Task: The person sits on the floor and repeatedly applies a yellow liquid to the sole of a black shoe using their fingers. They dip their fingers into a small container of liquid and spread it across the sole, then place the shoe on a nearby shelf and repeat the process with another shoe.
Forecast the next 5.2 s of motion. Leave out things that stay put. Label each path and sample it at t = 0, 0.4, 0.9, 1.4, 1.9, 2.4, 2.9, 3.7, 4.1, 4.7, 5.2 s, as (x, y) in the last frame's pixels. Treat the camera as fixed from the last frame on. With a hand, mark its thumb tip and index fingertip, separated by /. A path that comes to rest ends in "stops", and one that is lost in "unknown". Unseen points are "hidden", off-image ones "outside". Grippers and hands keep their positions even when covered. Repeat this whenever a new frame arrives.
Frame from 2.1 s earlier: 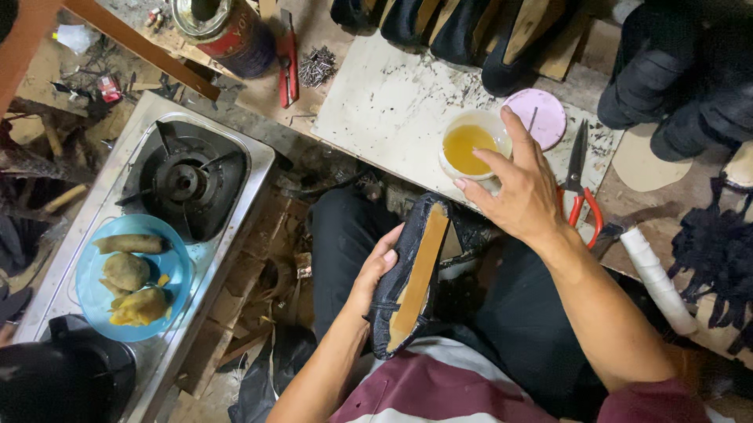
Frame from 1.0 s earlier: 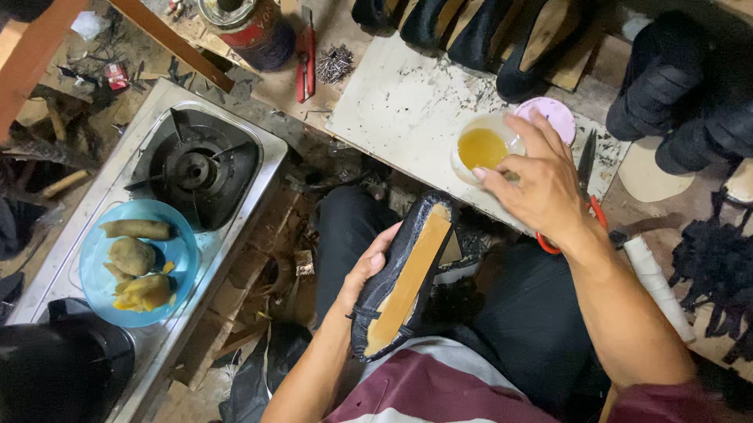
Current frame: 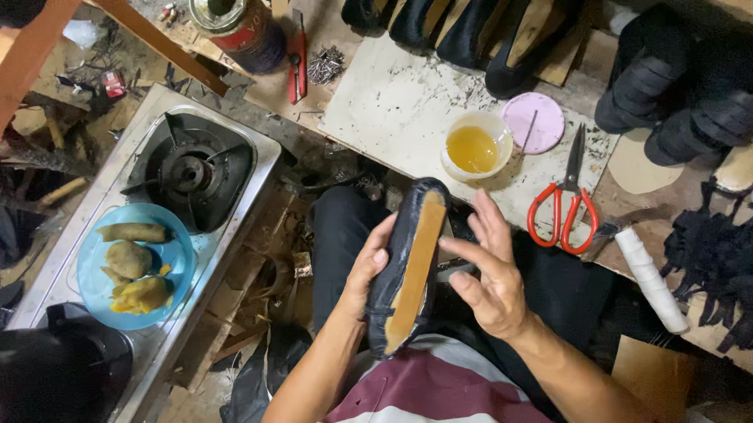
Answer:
black shoe with tan sole: (411, 267) (409, 252) (446, 304) (441, 292) (428, 254) (409, 262) (395, 255) (443, 244) outside outside outside
left hand: (383, 253)/(402, 213) (378, 262)/(371, 197) (376, 257)/(437, 272) (426, 270)/(441, 250) (376, 263)/(426, 235) (363, 273)/(407, 237) (342, 255)/(413, 252) (366, 261)/(393, 237) (245, 53)/(265, 14) outside outside
right hand: (453, 282)/(442, 245) (448, 300)/(458, 230) (495, 282)/(467, 231) (464, 225)/(473, 196) (494, 208)/(506, 177) (447, 235)/(458, 203) (488, 219)/(484, 192) (539, 218)/(568, 152) (454, 263)/(451, 230) (433, 274)/(431, 246) (428, 276)/(425, 253)

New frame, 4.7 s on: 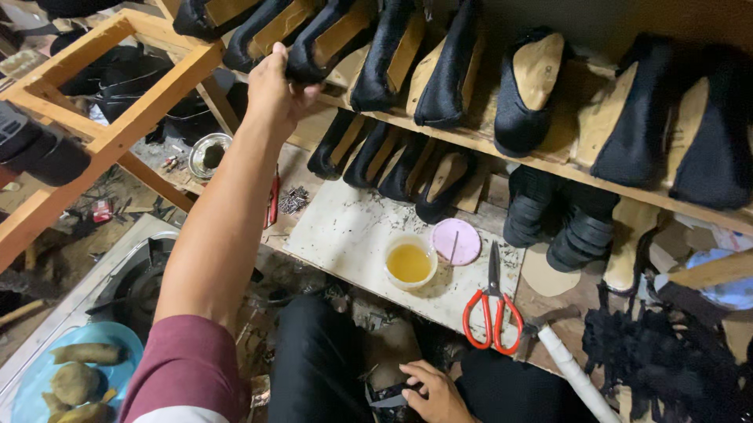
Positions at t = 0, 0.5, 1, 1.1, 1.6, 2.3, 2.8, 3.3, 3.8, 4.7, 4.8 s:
black shoe with tan sole: (268, 31) (301, 26) (292, 14) (268, 13) (321, 316) outside (347, 422) (357, 417) outside outside outside
left hand: (280, 36)/(305, 44) (274, 41)/(260, 12) (273, 49)/outside (260, 43)/outside (323, 370)/(301, 331) outside/(376, 404) (324, 404)/(353, 362) (327, 417)/(349, 355) outside/(366, 359) (357, 415)/(363, 366) (347, 407)/(353, 363)
right hand: (392, 387)/(389, 356) (388, 390)/(385, 365) (383, 393)/(381, 366) (386, 390)/(384, 365) (402, 356)/(409, 316) (390, 392)/(397, 345) (393, 297)/(414, 260) (414, 321)/(417, 329) (401, 375)/(390, 351) (385, 394)/(379, 377) (398, 355)/(395, 339)

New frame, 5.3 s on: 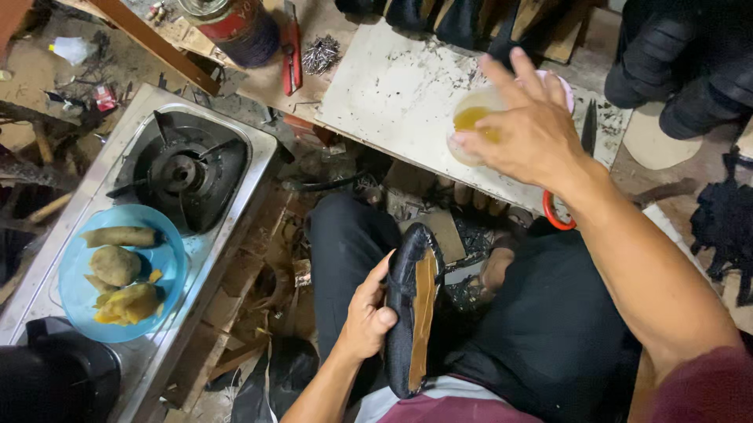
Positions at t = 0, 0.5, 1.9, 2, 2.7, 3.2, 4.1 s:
black shoe with tan sole: (412, 311) (420, 316) (389, 287) (399, 284) (434, 291) (424, 291) (419, 270)
left hand: (389, 316)/(399, 253) (398, 331)/(410, 259) (359, 290)/(382, 253) (369, 291)/(388, 246) (410, 280)/(429, 246) (408, 277)/(421, 245) (391, 267)/(407, 227)
right hand: (461, 151)/(482, 138) (456, 268)/(439, 241) (464, 152)/(486, 139) (474, 157)/(491, 163) (455, 268)/(442, 245) (444, 279)/(440, 256) (460, 239)/(446, 224)

